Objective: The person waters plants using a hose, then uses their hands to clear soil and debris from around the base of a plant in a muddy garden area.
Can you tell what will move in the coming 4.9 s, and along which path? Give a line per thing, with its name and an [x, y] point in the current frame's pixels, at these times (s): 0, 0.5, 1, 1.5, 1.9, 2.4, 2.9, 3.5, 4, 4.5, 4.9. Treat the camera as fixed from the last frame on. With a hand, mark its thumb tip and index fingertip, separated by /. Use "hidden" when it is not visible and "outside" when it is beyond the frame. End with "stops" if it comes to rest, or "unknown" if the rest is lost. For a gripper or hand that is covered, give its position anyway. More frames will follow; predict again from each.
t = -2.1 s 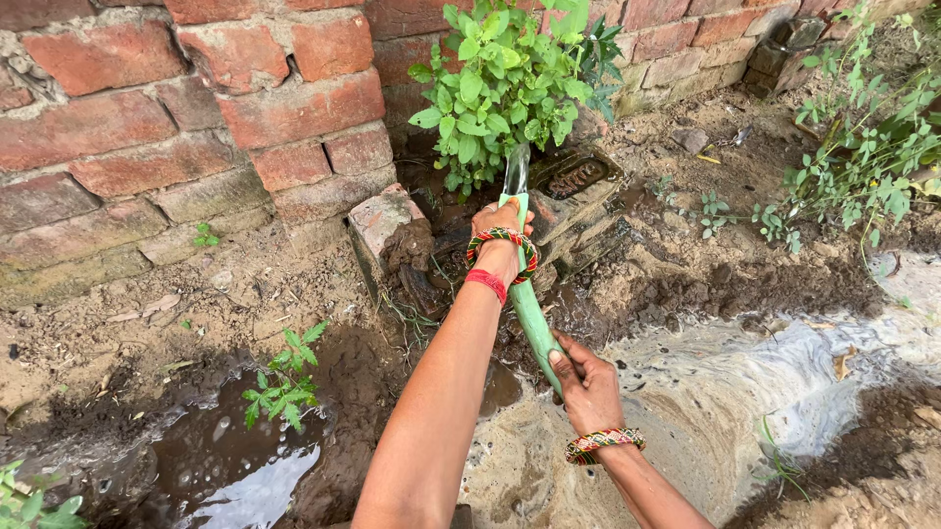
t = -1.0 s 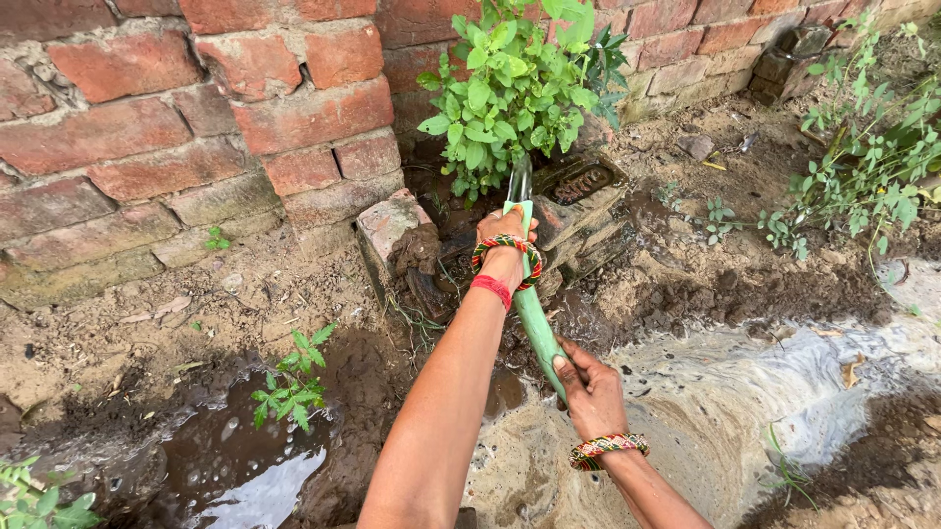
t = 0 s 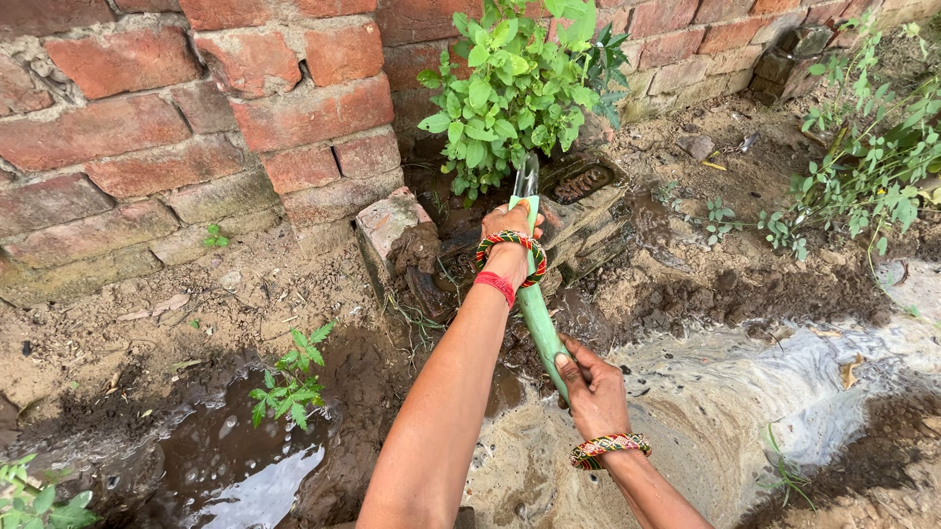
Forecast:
green garden hose: [541, 329] [539, 328] [524, 339] stops
left hand: [522, 202]/[531, 205] [517, 205]/[525, 207] [482, 224]/[493, 228] [479, 226]/[487, 229] [477, 228]/[485, 231] [476, 229]/[484, 232] [478, 228]/[487, 232] [504, 214]/[511, 219] [505, 218]/[511, 223] [499, 219]/[507, 223] [490, 223]/[499, 227]
right hand: [557, 360]/[559, 335] [557, 360]/[559, 335] [544, 370]/[543, 349] [543, 366]/[541, 345] [542, 369]/[539, 349] [541, 368]/[537, 348] [542, 368]/[539, 349] stops

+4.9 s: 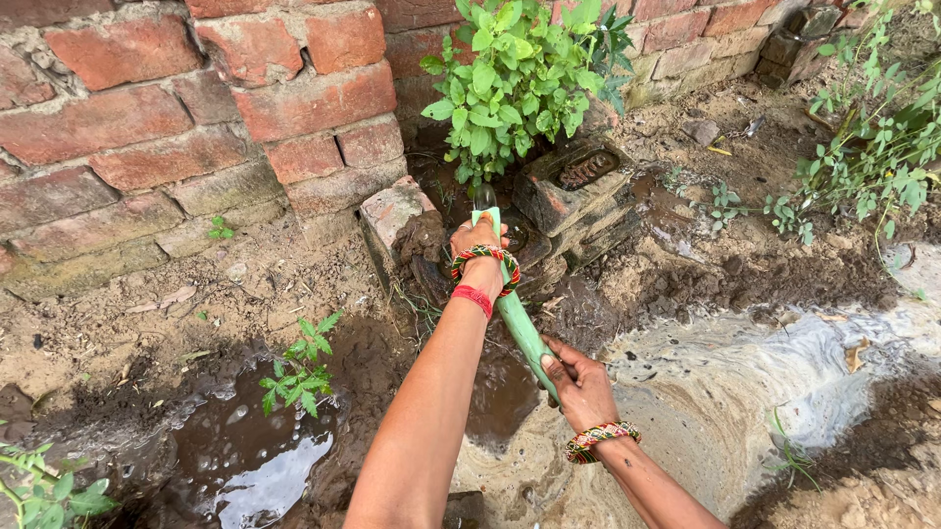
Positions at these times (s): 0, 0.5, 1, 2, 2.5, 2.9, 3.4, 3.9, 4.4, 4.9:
green garden hose: [523, 332] [520, 333] [521, 333] [514, 363] [624, 368] [722, 390] [720, 478] [721, 484] [715, 447] [771, 424]
left hand: [483, 214]/[493, 218] [478, 217]/[488, 223] [475, 220]/[485, 228] [461, 250]/[469, 260] [585, 347]/[568, 363] [705, 462]/[671, 410] [719, 358]/[697, 347] [723, 327]/[703, 317] [753, 323]/[742, 313] [846, 341]/[845, 305]
right hand: [542, 358]/[542, 337] [540, 362]/[538, 340] [540, 360]/[538, 339] [528, 384]/[524, 365] [624, 341]/[624, 322] [738, 293]/[723, 285] [818, 366]/[799, 345] outside outside outside

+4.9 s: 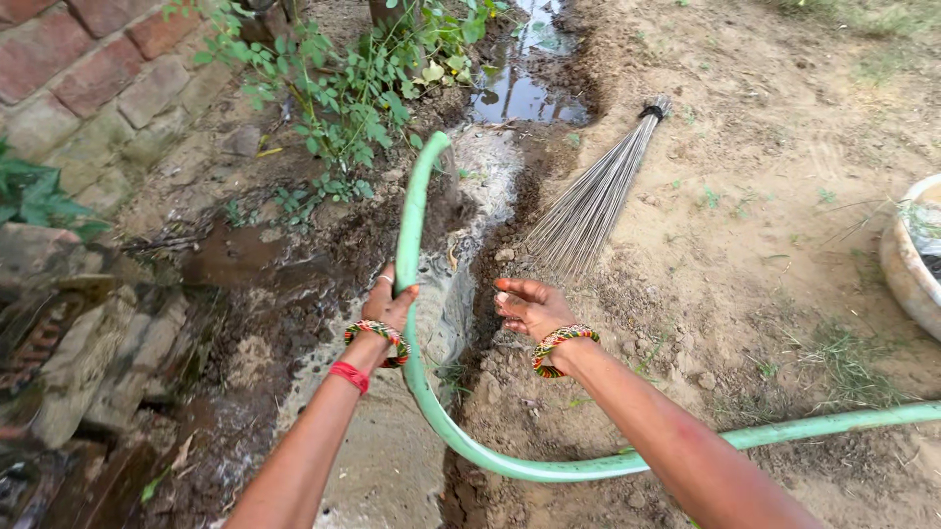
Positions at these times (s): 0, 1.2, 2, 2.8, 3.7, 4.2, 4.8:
green garden hose: [419, 389] [477, 291] [550, 310] [443, 270] [418, 261] [393, 304] [370, 353]
left hand: [417, 285]/[401, 256] [416, 212]/[387, 206] [429, 168]/[411, 174] [385, 200]/[362, 209] [341, 222]/[331, 226] [348, 276]/[336, 279] [347, 334]/[337, 333]
right hand: [500, 299]/[497, 288] [429, 185]/[410, 170] [472, 167]/[443, 162] [396, 180]/[383, 179] [349, 204]/[331, 206] [351, 244]/[335, 248] [372, 259]/[363, 266]

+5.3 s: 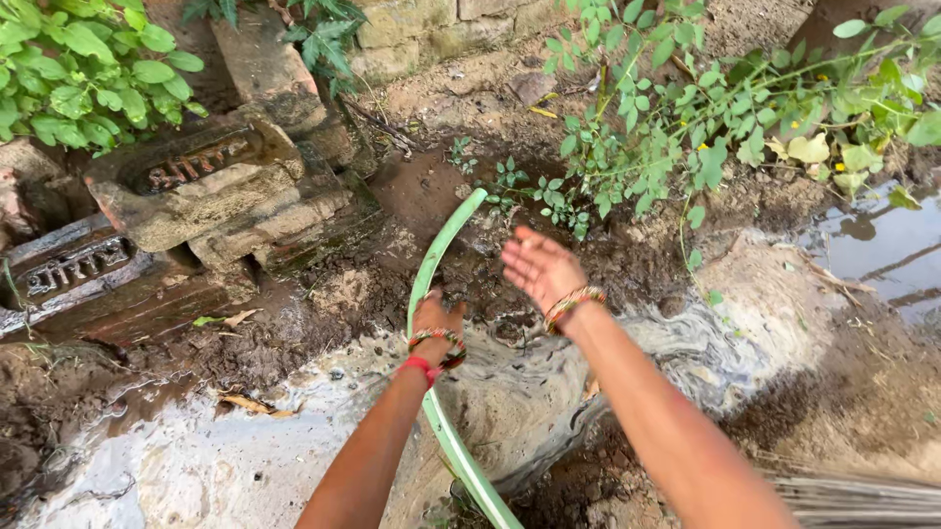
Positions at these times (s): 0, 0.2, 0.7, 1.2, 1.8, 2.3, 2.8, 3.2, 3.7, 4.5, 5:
green garden hose: [422, 375] [432, 389] [432, 389] [432, 389] [432, 389] [432, 389] [432, 389] [432, 389] [432, 389] [432, 389] [435, 406]
stick broom: [860, 500] [860, 500] [860, 500] [860, 500] [860, 500] [860, 500] [860, 500] outside outside hidden hidden
left hand: [462, 305]/[438, 293] [488, 283]/[495, 280] [547, 323]/[530, 307] [606, 355]/[596, 338] [577, 378]/[569, 361] [585, 398]/[577, 381] [670, 492]/[669, 439] outside outside [624, 423]/[607, 397] [458, 391]/[437, 344]
right hand: [523, 243]/[516, 231] [552, 237]/[535, 232] [561, 295]/[564, 262] [657, 326]/[661, 294] [634, 439]/[618, 375] [705, 479]/[676, 407] outside/[705, 469] outside outside [683, 464]/[669, 426] [484, 520]/[495, 481]

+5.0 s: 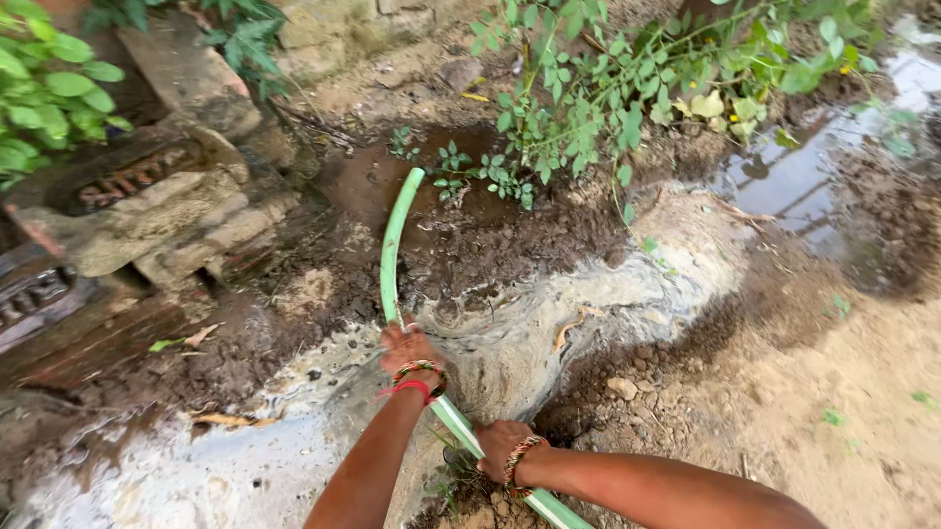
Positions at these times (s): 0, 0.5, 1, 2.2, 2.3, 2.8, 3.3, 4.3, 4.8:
green garden hose: [419, 375] [469, 347] [656, 249] [569, 292] [561, 296] [499, 287] [485, 254] [468, 226] [458, 223]
left hand: [437, 362]/[409, 323] [469, 312]/[455, 313] [597, 225]/[574, 226] [488, 210]/[476, 203] [483, 215]/[475, 209] [461, 246]/[444, 251] [468, 266]/[441, 268] [458, 299]/[432, 290] [454, 305]/[430, 292]
right hand: [480, 473]/[485, 438] [537, 415]/[523, 367] [724, 324]/[720, 312] [612, 398]/[609, 376] [604, 363]/[604, 356] [548, 241]/[549, 237] [531, 175]/[525, 170] [505, 101]/[491, 102] [481, 161]/[475, 171]

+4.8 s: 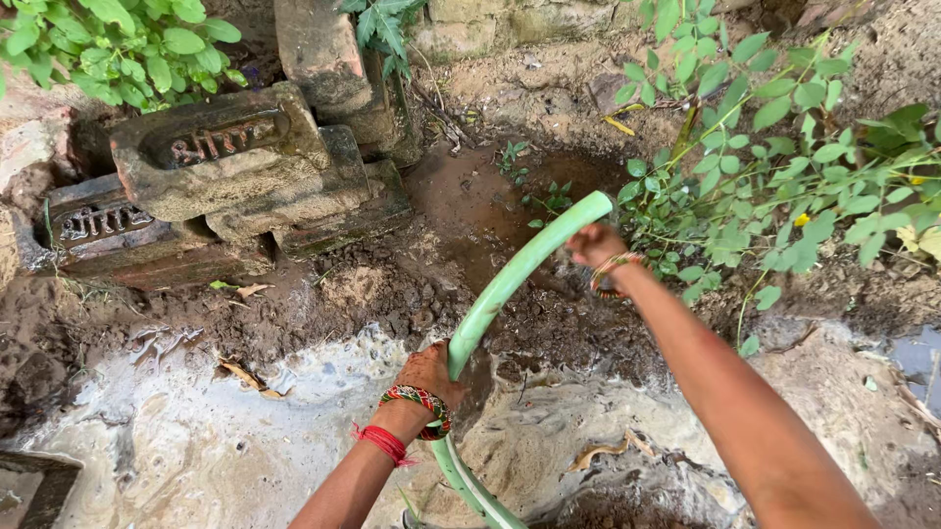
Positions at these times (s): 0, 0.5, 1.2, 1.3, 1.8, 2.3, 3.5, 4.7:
left hand: [461, 387]/[445, 357] [458, 383]/[447, 362] [441, 393]/[441, 366] [456, 394]/[441, 367] [448, 391]/[438, 364] [446, 385]/[442, 359] [462, 380]/[454, 351] [464, 383]/[461, 354]
right hand: [571, 221]/[561, 228] [530, 313]/[549, 281] [556, 373]/[556, 335] [564, 392]/[558, 354] [595, 461]/[582, 424] [594, 332]/[598, 301] [660, 321]/[671, 301] [630, 404]/[641, 348]

